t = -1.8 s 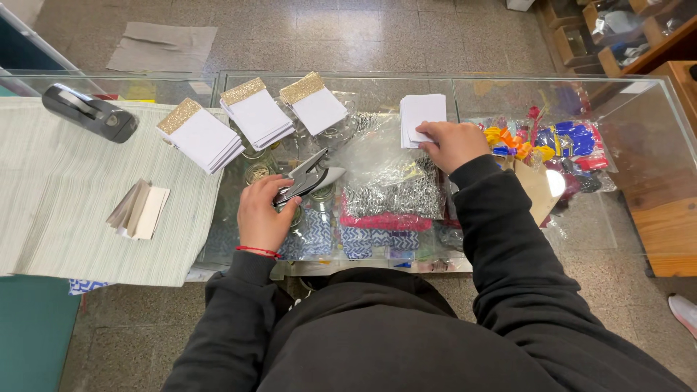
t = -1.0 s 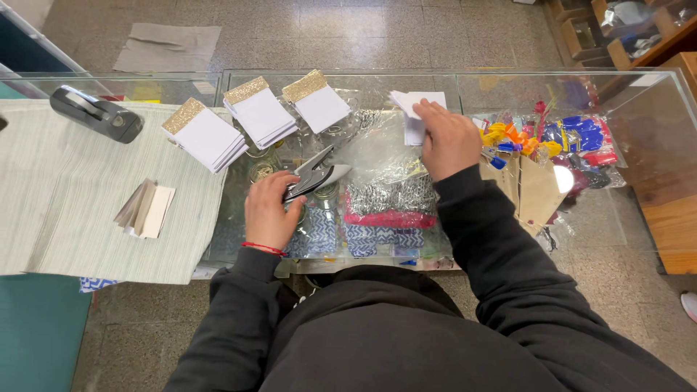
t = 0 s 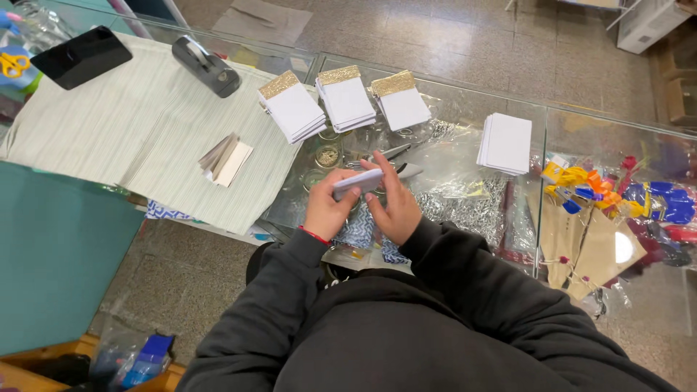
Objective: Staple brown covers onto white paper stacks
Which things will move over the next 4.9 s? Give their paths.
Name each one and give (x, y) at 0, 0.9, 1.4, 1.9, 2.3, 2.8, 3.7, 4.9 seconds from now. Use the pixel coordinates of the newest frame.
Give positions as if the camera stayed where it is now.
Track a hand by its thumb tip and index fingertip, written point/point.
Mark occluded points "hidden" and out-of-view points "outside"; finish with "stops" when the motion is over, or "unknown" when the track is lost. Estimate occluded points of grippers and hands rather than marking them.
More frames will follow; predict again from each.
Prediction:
small white paper stack: (357, 181) (357, 179) (362, 183) (357, 187) (355, 192) (355, 197) (359, 200) (370, 160)
folded brown glitter cover: (230, 162) (230, 162) (231, 160) (232, 157) (322, 168) (341, 175) (345, 177) (358, 189)
left hand: (359, 189)/(359, 179) (358, 190)/(356, 176) (263, 168)/(266, 157) (226, 175)/(221, 175) (310, 172)/(307, 168) (333, 173)/(332, 171) (346, 187)/(347, 169) (352, 184)/(346, 172)
right hand: (368, 196)/(376, 154) (374, 182)/(370, 183) (376, 182)/(376, 184) (373, 187)/(370, 187) (370, 191)/(360, 178) (372, 194)/(366, 160) (372, 196)/(360, 166) (375, 180)/(398, 141)

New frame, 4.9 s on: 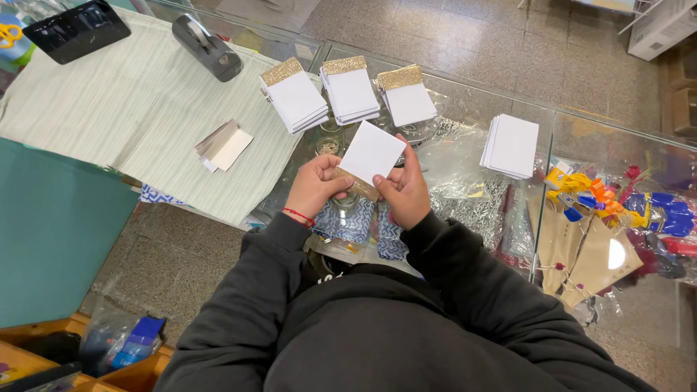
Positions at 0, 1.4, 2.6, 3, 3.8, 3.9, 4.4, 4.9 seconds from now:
black and silver plier stapler: (401, 159) (371, 166) (384, 167) (385, 167) (373, 163) stops
small white paper stack: (371, 156) (308, 125) (342, 132) (341, 132) (318, 98) (313, 115) (286, 83) (299, 90)
folded brown glitter cover: (357, 185) (339, 143) (381, 143) (381, 142) (312, 136) (279, 123) (257, 86) (283, 62)
left hand: (351, 180)/(345, 167) (328, 152)/(321, 145) (362, 162)/(353, 153) (366, 167)/(357, 159) (307, 132)/(300, 129) (282, 115)/(278, 113) (258, 71)/(249, 69) (281, 67)/(274, 71)
right hand: (375, 177)/(401, 138) (360, 182)/(376, 152) (371, 174)/(392, 171) (372, 176)/(394, 174) (371, 180)/(387, 161) (368, 183)/(387, 161) (363, 188)/(381, 155) (363, 189)/(381, 157)

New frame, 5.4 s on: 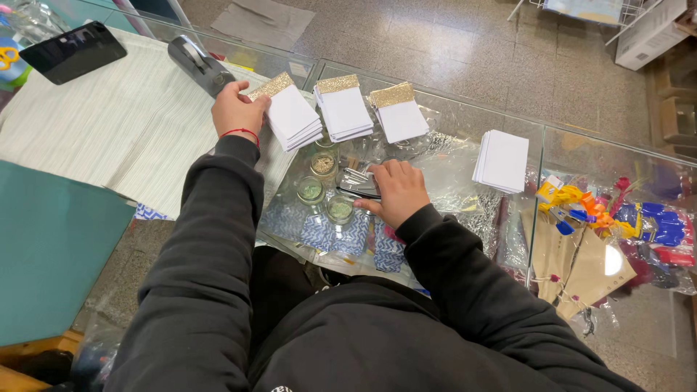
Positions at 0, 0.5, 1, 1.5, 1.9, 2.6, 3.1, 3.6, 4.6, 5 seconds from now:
black and silver plier stapler: (363, 184) (363, 183) (369, 185) (374, 174) stops
left hand: (266, 97)/(246, 84) (358, 187)/(359, 171) (361, 186)/(358, 172) (360, 181)/(353, 169) stops
right hand: (356, 206)/(372, 171) (356, 205)/(371, 172) (371, 201)/(388, 166) (495, 190)/(494, 168) (497, 182)/(498, 173) (499, 170)/(497, 164) (500, 163)/(512, 132) (499, 166)/(511, 139) (499, 165)/(510, 138) (510, 147)/(513, 142)

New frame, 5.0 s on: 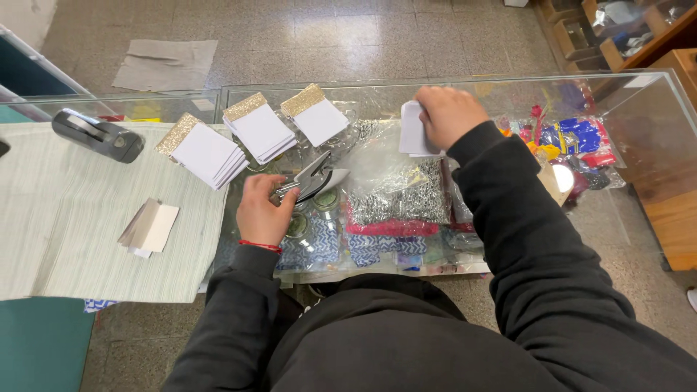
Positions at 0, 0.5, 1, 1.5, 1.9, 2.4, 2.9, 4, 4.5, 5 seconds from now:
small white paper stack: (416, 124) (323, 199) (323, 196) (325, 199) (323, 208) (319, 215) (318, 219) (326, 225) (331, 231) (302, 176)
folded brown glitter cover: (153, 225) (153, 225) (153, 225) (153, 225) (155, 222) (278, 201) (295, 196) (309, 202) (308, 217) (289, 205)
left hand: (296, 193)/(283, 182) (318, 204)/(319, 197) (313, 210)/(308, 196) (222, 210)/(220, 199) (153, 242)/(143, 244) (267, 206)/(261, 197) (270, 191)/(292, 188) (306, 204)/(308, 193) (317, 216)/(315, 209) (290, 195)/(279, 189)
right hand: (422, 114)/(424, 109) (328, 194)/(326, 190) (340, 197)/(332, 180) (338, 199)/(342, 191) (331, 202)/(340, 197) (331, 208)/(321, 181) (335, 208)/(330, 165) (333, 209)/(324, 168) (333, 208)/(324, 168) (331, 204)/(320, 187)

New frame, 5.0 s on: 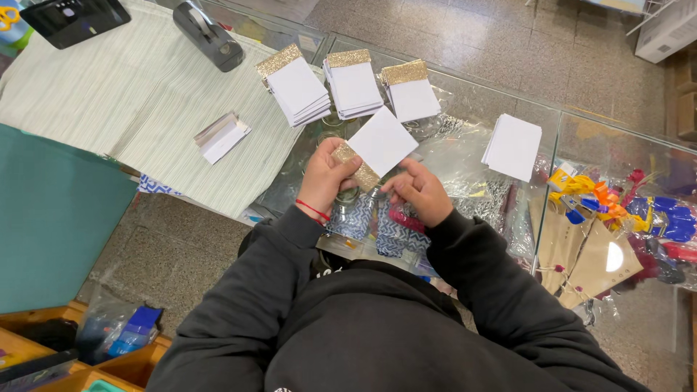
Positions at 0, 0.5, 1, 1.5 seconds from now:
black and silver plier stapler: (382, 148) (382, 148) (376, 156) (369, 159)
small white paper stack: (380, 144) (379, 153) (313, 118) (297, 116)
folded brown glitter cover: (355, 167) (374, 185) (332, 146) (327, 137)
left hand: (361, 157)/(352, 147) (365, 181)/(361, 170) (317, 147)/(313, 140) (314, 140)/(308, 133)
right hand: (396, 181)/(390, 162) (395, 179)/(393, 178) (380, 176)/(385, 131) (362, 178)/(377, 147)

